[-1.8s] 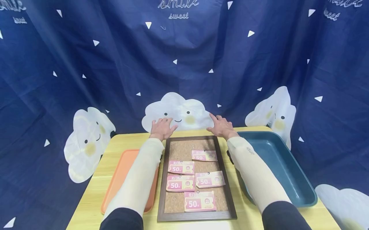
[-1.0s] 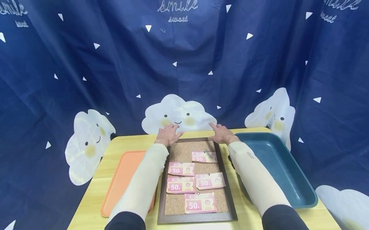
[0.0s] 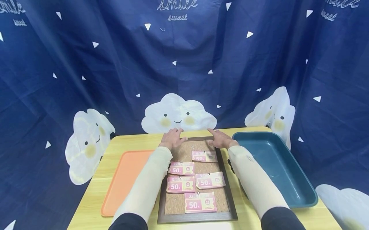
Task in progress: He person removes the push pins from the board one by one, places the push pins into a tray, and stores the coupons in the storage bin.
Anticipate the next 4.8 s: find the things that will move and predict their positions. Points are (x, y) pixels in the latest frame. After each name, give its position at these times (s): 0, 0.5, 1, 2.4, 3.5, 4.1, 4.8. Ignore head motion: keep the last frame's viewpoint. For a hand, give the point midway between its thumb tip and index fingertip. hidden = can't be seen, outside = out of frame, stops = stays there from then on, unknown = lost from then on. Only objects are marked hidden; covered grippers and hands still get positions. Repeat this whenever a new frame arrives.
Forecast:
left hand: (184, 134) (187, 137) (187, 140) (195, 149) (201, 152) (203, 151) (204, 151)
right hand: (207, 136) (207, 140) (207, 145) (208, 151) (209, 154) (210, 155) (211, 157)

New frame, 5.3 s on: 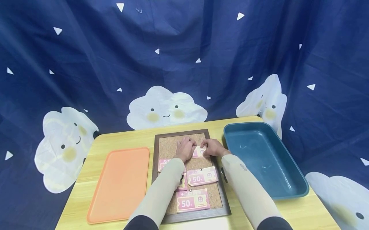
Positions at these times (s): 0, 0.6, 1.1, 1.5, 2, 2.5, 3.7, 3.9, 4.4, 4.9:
pink and yellow coupon: (199, 152) (199, 152) (199, 151) (198, 150) (197, 148) (197, 145) (203, 140) (205, 139) (210, 138) (213, 137)
left hand: (195, 147) (195, 146) (194, 145) (192, 145) (190, 144) (186, 144) (175, 143) (173, 142) (166, 142) (161, 141)
right hand: (202, 153) (202, 152) (202, 151) (201, 148) (202, 145) (205, 142) (210, 136) (212, 134) (217, 134) (222, 132)

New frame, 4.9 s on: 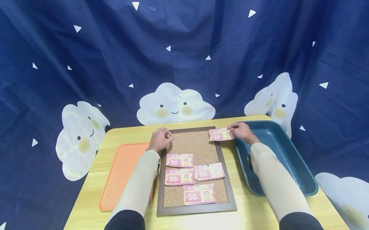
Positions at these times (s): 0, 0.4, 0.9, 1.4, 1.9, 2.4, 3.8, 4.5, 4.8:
pink and yellow coupon: (221, 134) (223, 135) (225, 134) (226, 133) (230, 133) (236, 135) (241, 141) stops
left hand: (169, 137) (168, 137) (163, 138) (158, 141) (156, 144) (152, 147) stops
right hand: (230, 130) (234, 131) (236, 133) (239, 135) (240, 136) (245, 139) (253, 146) (255, 141) (251, 137)

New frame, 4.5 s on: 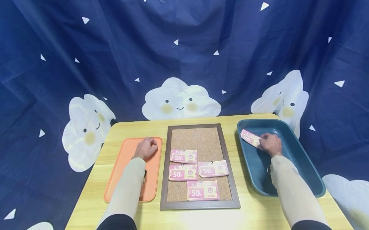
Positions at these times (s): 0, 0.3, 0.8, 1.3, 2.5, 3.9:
left hand: (154, 146) (155, 144) (159, 139) (162, 138) (170, 140) (178, 146)
right hand: (262, 139) (257, 136) (253, 131) (247, 126) (235, 123) (221, 125)

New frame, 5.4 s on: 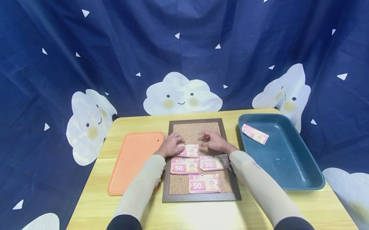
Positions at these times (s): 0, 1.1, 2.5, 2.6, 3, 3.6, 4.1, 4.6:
pink and yellow coupon: (187, 151) (188, 151) (187, 150) (188, 150) (189, 149) (191, 146) (194, 142) (197, 137)
small dark push pin: (185, 144) (185, 144) (186, 144) (186, 143) (186, 142) (184, 141) (182, 140) (178, 139)
left hand: (184, 146) (184, 145) (185, 145) (185, 144) (185, 143) (183, 142) (181, 140) (176, 141)
right hand: (199, 140) (193, 147) (194, 148) (194, 147) (195, 146) (198, 142) (201, 137) (205, 132)

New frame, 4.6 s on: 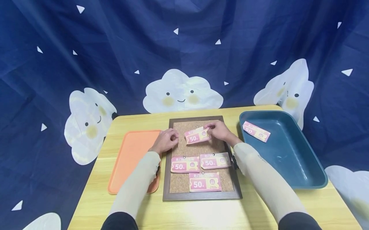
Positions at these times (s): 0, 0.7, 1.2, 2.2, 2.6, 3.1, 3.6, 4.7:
pink and yellow coupon: (197, 135) (204, 132) (207, 131) (213, 129) (219, 127) (225, 125) (233, 123) (249, 126)
small dark push pin: (178, 138) (172, 138) (167, 138) (162, 139) (161, 140) stops
left hand: (176, 139) (171, 139) (165, 138) (160, 140) (159, 141) stops
right hand: (206, 130) (212, 127) (215, 126) (222, 124) (228, 123) (236, 122) (245, 121) (258, 126)

